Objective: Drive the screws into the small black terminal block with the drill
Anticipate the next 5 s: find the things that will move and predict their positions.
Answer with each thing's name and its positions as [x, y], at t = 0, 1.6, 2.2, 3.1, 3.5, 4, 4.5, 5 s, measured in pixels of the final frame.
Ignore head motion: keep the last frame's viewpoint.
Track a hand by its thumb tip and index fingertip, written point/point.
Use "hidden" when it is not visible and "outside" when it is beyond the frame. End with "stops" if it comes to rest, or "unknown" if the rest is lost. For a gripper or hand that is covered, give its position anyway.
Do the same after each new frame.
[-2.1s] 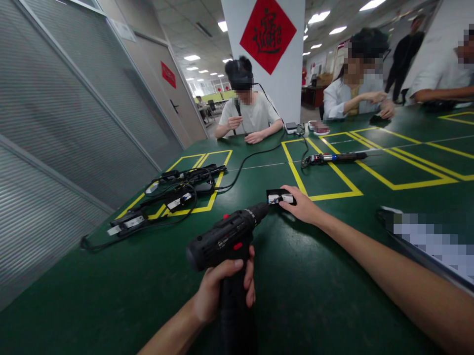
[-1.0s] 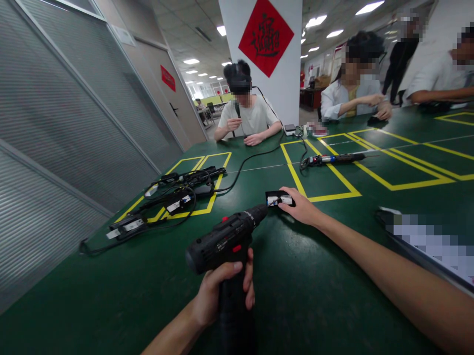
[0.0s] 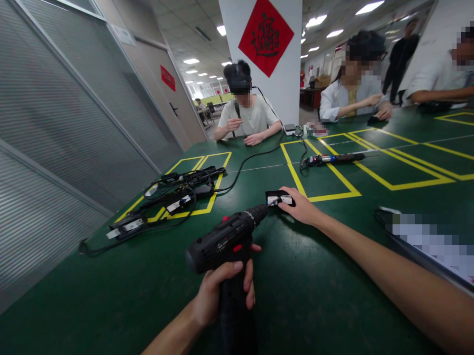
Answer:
left hand: [241, 262]/[257, 247] [241, 263]/[253, 260] stops

